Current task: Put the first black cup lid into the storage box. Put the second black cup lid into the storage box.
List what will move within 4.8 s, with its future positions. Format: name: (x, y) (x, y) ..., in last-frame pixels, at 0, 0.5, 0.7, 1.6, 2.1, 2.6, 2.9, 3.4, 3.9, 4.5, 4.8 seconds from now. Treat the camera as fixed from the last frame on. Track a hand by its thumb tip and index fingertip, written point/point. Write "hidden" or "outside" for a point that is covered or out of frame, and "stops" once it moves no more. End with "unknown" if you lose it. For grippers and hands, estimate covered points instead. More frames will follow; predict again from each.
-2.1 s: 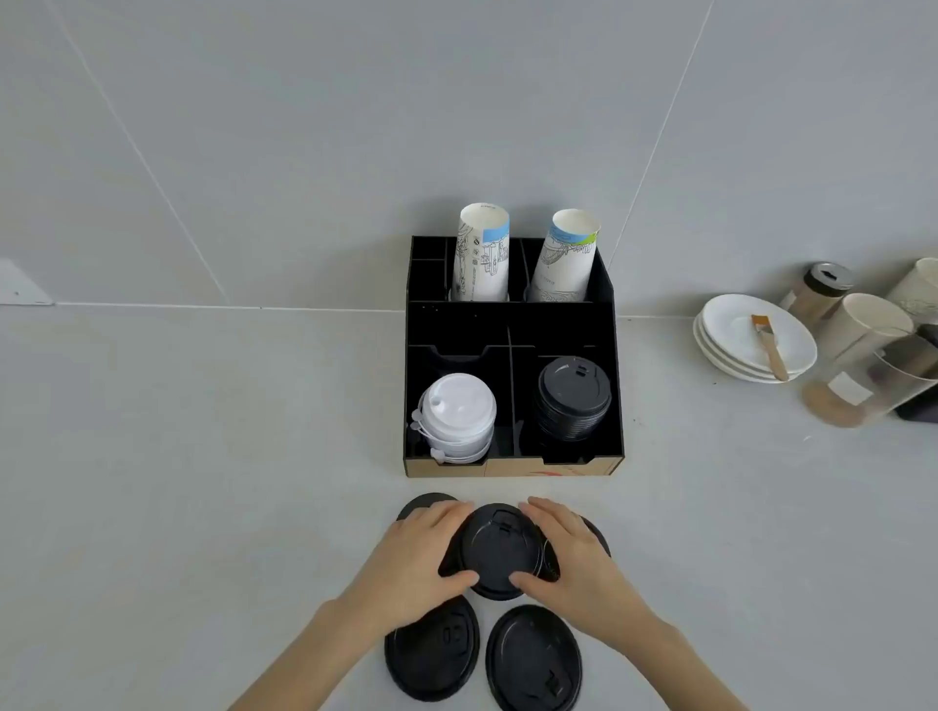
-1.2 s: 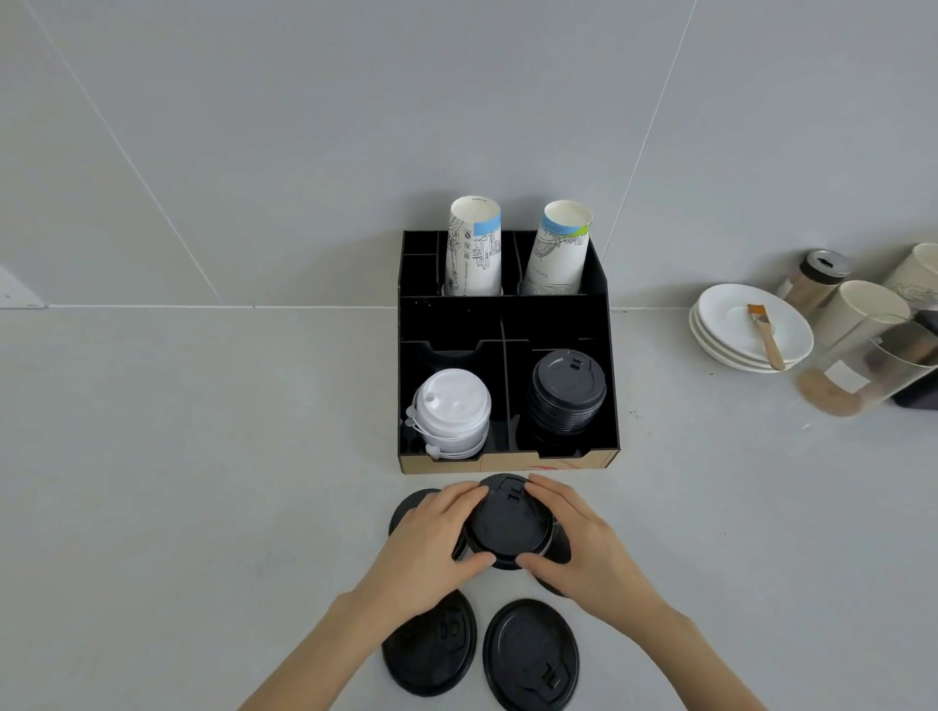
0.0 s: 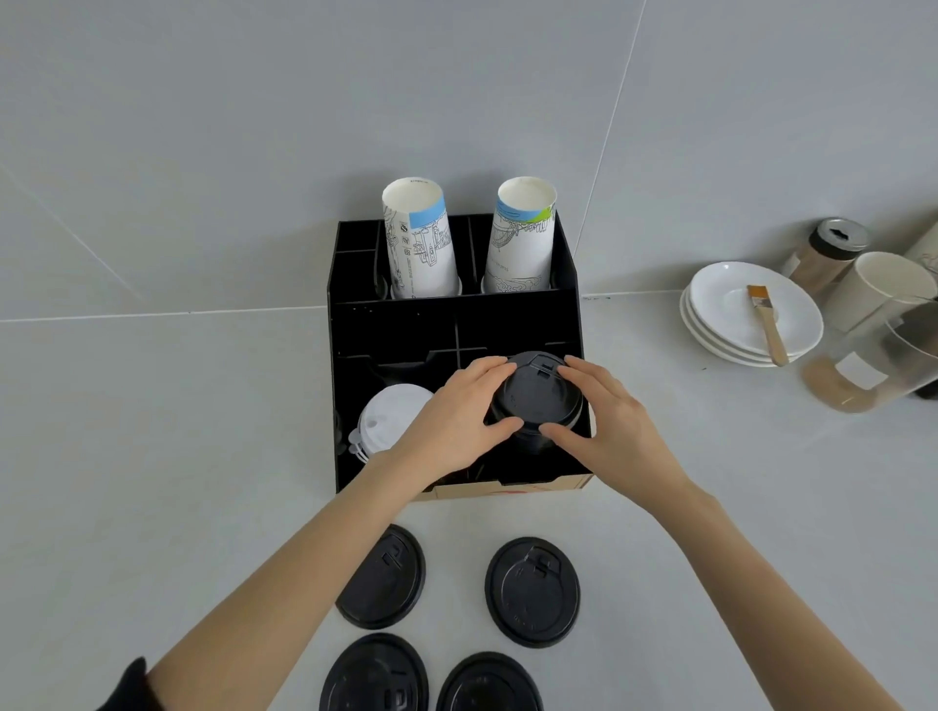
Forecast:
black cup lid: (532, 591) (532, 591) (532, 591) (532, 591) (532, 595) (530, 564) (529, 517) (533, 433) (534, 388) stops
left hand: (522, 415)/(514, 354) (522, 413)/(516, 357) (523, 415)/(516, 356) (506, 561)/(507, 494) (510, 612)/(510, 535) (515, 590)/(510, 502) (514, 550)/(505, 460) (522, 460)/(509, 380) (526, 417)/(512, 350) stops
right hand: (541, 422)/(553, 362) (541, 421)/(555, 365) (540, 421)/(555, 363) (544, 584)/(551, 511) (542, 634)/(550, 558) (543, 598)/(549, 524) (542, 553)/(549, 478) (551, 465)/(559, 398) (547, 420)/(555, 364) stops

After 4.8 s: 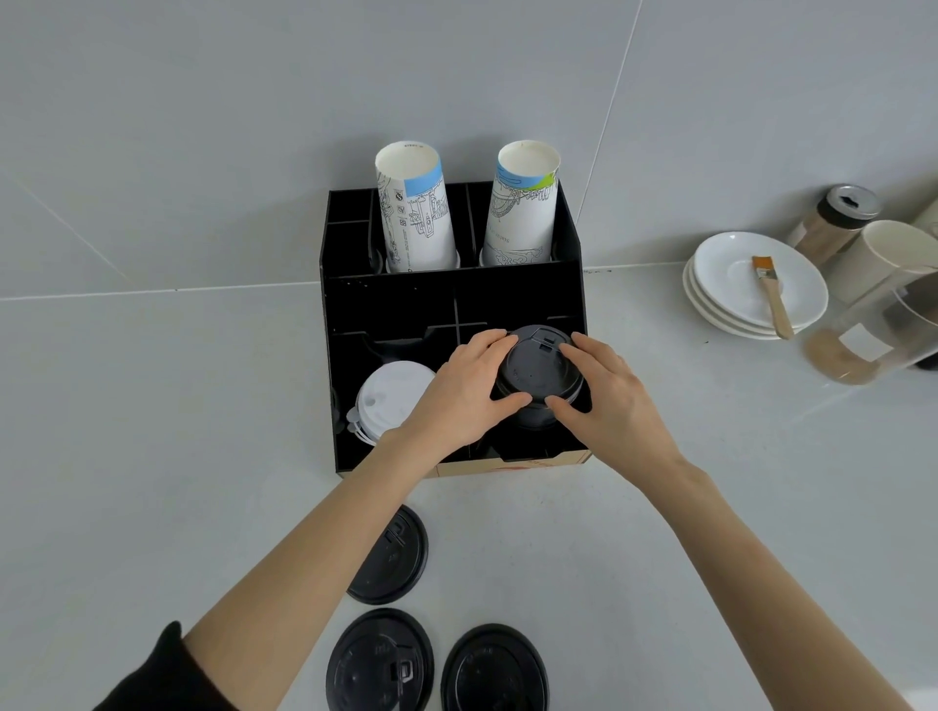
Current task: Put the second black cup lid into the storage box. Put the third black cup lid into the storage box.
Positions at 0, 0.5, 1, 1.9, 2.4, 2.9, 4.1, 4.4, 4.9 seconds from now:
black cup lid: (384, 553) (384, 553) (384, 553) (375, 553) (382, 550) (431, 493) (537, 359) stops
left hand: (528, 393)/(514, 328) (476, 433)/(467, 368) (382, 530)/(370, 462) (361, 578)/(352, 509) (368, 573)/(361, 501) (413, 522)/(402, 448) (528, 387)/(509, 331) (530, 387)/(510, 333) (533, 385)/(519, 333)
right hand: (549, 396)/(561, 339) (520, 427)/(522, 365) (432, 539)/(431, 472) (398, 576)/(397, 513) (407, 571)/(405, 508) (456, 524)/(454, 458) (561, 389)/(559, 337) stops

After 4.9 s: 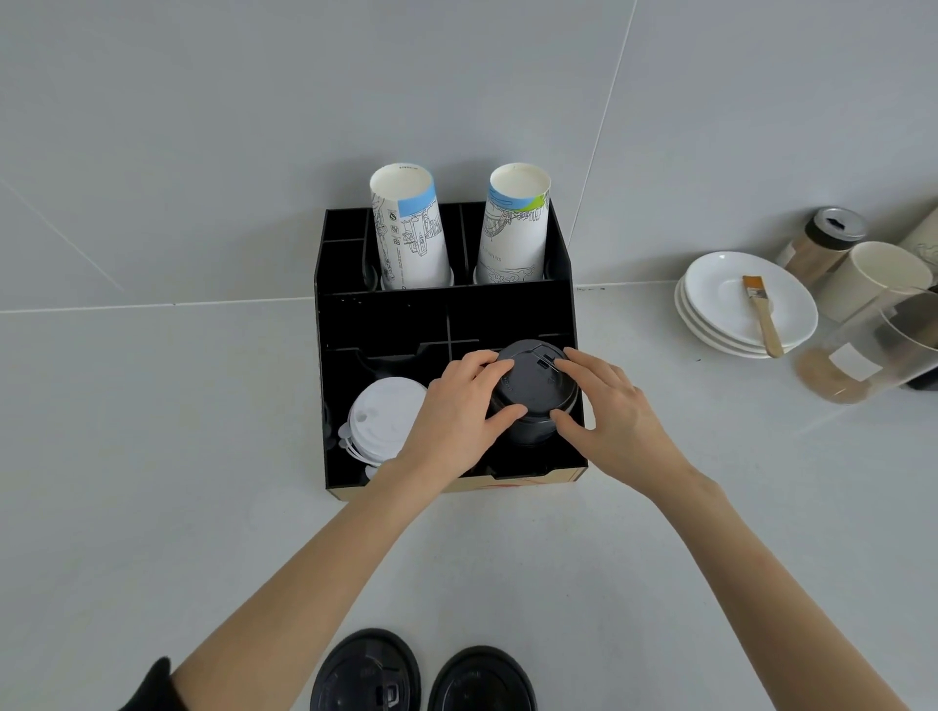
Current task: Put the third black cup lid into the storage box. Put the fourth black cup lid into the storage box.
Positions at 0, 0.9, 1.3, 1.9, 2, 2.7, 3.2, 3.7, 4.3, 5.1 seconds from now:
black cup lid: (365, 686) (365, 686) (365, 686) (371, 695) (372, 693) (379, 663) (422, 571) (484, 468) (531, 380) (531, 377)
left hand: (523, 402)/(510, 350) (434, 490)/(419, 421) (360, 635)/(339, 544) outside/(334, 639) outside/(335, 640) (361, 710)/(346, 612) (410, 615)/(379, 533) (486, 504)/(442, 439) (526, 411)/(497, 361) (519, 408)/(499, 364)
right hand: (552, 407)/(553, 356) (484, 496)/(487, 421) (407, 636)/(404, 550) outside/(395, 655) outside/(398, 658) (396, 698)/(396, 614) (447, 615)/(448, 541) (513, 502)/(512, 441) (563, 407)/(556, 358) (556, 407)/(554, 356)

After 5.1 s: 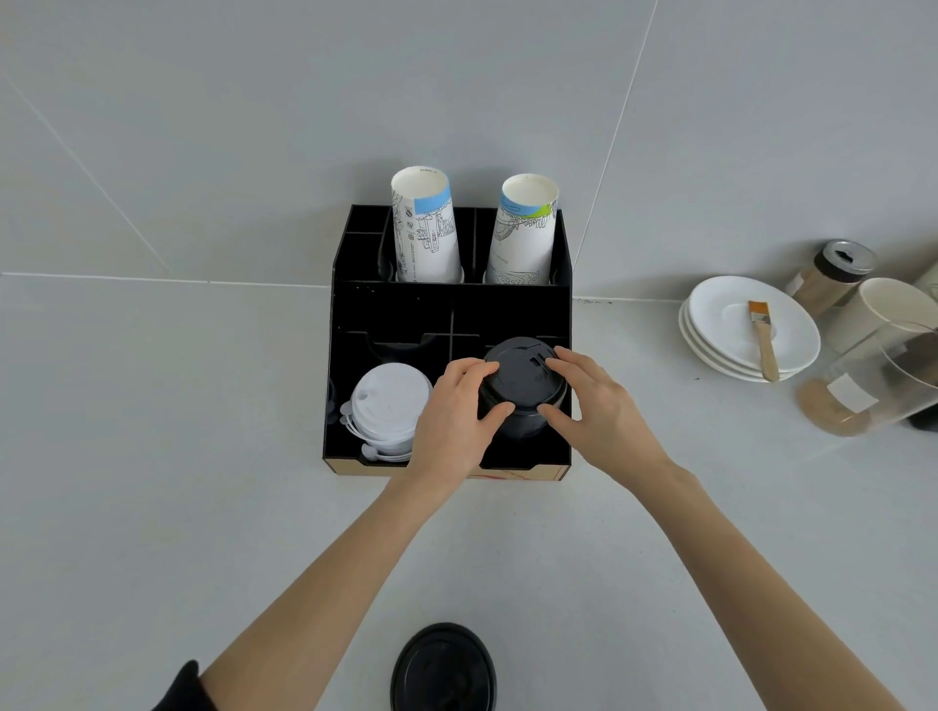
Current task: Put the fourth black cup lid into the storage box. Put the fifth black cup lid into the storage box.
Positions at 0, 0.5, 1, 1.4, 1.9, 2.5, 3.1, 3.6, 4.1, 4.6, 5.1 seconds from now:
black cup lid: (443, 680) (443, 680) (443, 680) (443, 680) (443, 680) (439, 689) (433, 658) (450, 558) (490, 439) (524, 367) (526, 371)
left hand: (508, 400)/(494, 358) (497, 402)/(490, 358) (452, 466)/(444, 411) (427, 605)/(423, 521) outside/(425, 601) outside/(438, 605) (438, 696)/(422, 586) (451, 591)/(429, 494) (485, 466)/(457, 387) (522, 394)/(490, 336) (525, 398)/(495, 341)
right hand: (543, 402)/(546, 354) (535, 407)/(540, 357) (513, 470)/(520, 407) (482, 589)/(487, 517) (474, 701)/(482, 624) outside/(445, 627) (447, 692)/(458, 612) (479, 584)/(480, 519) (516, 464)/(520, 399) (536, 394)/(544, 334) (538, 397)/(548, 341)

